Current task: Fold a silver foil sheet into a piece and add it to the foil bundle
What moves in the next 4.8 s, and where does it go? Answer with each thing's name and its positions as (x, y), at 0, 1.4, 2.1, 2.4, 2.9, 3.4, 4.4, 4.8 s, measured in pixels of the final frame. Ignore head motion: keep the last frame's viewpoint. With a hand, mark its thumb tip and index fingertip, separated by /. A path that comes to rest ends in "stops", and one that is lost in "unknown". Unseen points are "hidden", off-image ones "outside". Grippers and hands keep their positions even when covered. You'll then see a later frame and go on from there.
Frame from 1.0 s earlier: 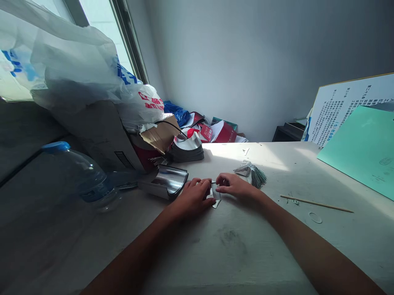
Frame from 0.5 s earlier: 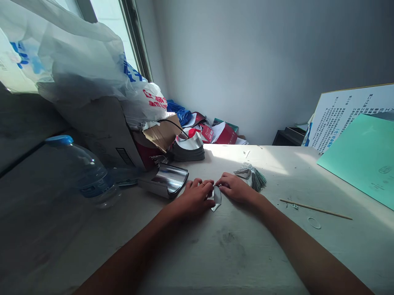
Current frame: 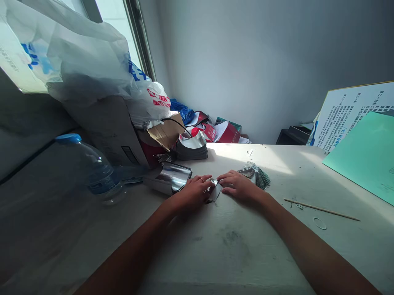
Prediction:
folded silver foil sheet: (215, 191) (213, 188) (213, 186) (213, 185) stops
left hand: (208, 194)/(215, 188) (206, 195)/(206, 194) (206, 198)/(205, 199) (207, 195)/(205, 198) (208, 193)/(207, 197) (205, 190)/(207, 193) (199, 187)/(204, 190) (203, 188)/(210, 185)

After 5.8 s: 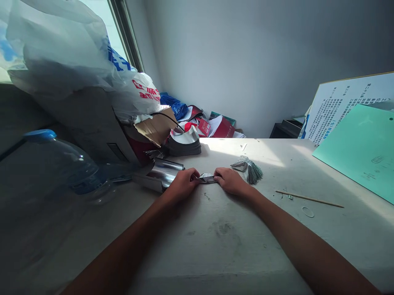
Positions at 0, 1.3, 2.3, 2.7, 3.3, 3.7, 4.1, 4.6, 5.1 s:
folded silver foil sheet: (207, 178) (205, 182) (206, 174) (207, 180) (213, 180) (213, 182) (214, 181) stops
left hand: (198, 181)/(200, 180) (196, 184)/(197, 182) (197, 179)/(196, 180) (206, 177)/(203, 180) (211, 186)/(208, 187) (213, 187)/(209, 192) (216, 190)/(208, 193) (217, 183)/(211, 192) (218, 179)/(215, 190)
right hand: (214, 178)/(215, 180) (214, 182)/(220, 183) (217, 176)/(214, 177) (217, 174)/(214, 174) (217, 168)/(214, 170) (213, 172)/(214, 165) (214, 170)/(215, 165) (216, 168)/(218, 165) (216, 166)/(218, 170)

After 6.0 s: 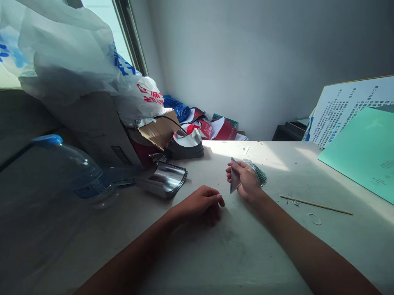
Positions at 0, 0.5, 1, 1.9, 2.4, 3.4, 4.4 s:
folded silver foil sheet: (234, 178) (253, 156) (279, 154) (233, 180) (230, 179) hidden hidden
bundle of folded silver foil pieces: (257, 173) (257, 173) (246, 173) (227, 174) (226, 171) (227, 169) (227, 165)
left hand: (227, 197)/(223, 208) (228, 181)/(230, 179) unknown
right hand: (229, 162)/(231, 165) (253, 147)/(249, 153) (286, 143)/(281, 146) (231, 172)/(230, 177) (232, 180)/(238, 184) (226, 178)/(234, 177) (224, 177)/(234, 175)

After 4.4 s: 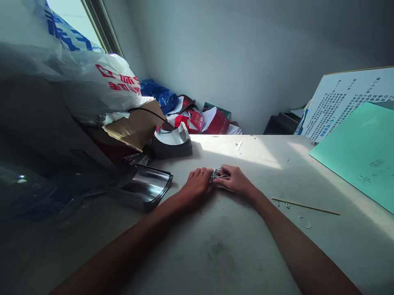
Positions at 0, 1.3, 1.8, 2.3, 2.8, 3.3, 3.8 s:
bundle of folded silver foil pieces: (217, 175) (211, 178) (211, 176) (211, 177) (208, 177) (211, 178) (214, 180)
left hand: (213, 183)/(214, 178) (206, 189)/(211, 168) (206, 185)/(211, 169) (207, 186)/(209, 169) (206, 186)/(207, 173) (213, 187)/(207, 171) (212, 191)/(207, 166)
right hand: (214, 180)/(225, 178) (212, 180)/(221, 181) (213, 184)/(221, 179) (212, 186)/(208, 171) (211, 185)/(207, 170) (209, 189)/(210, 163) (217, 180)/(214, 160)

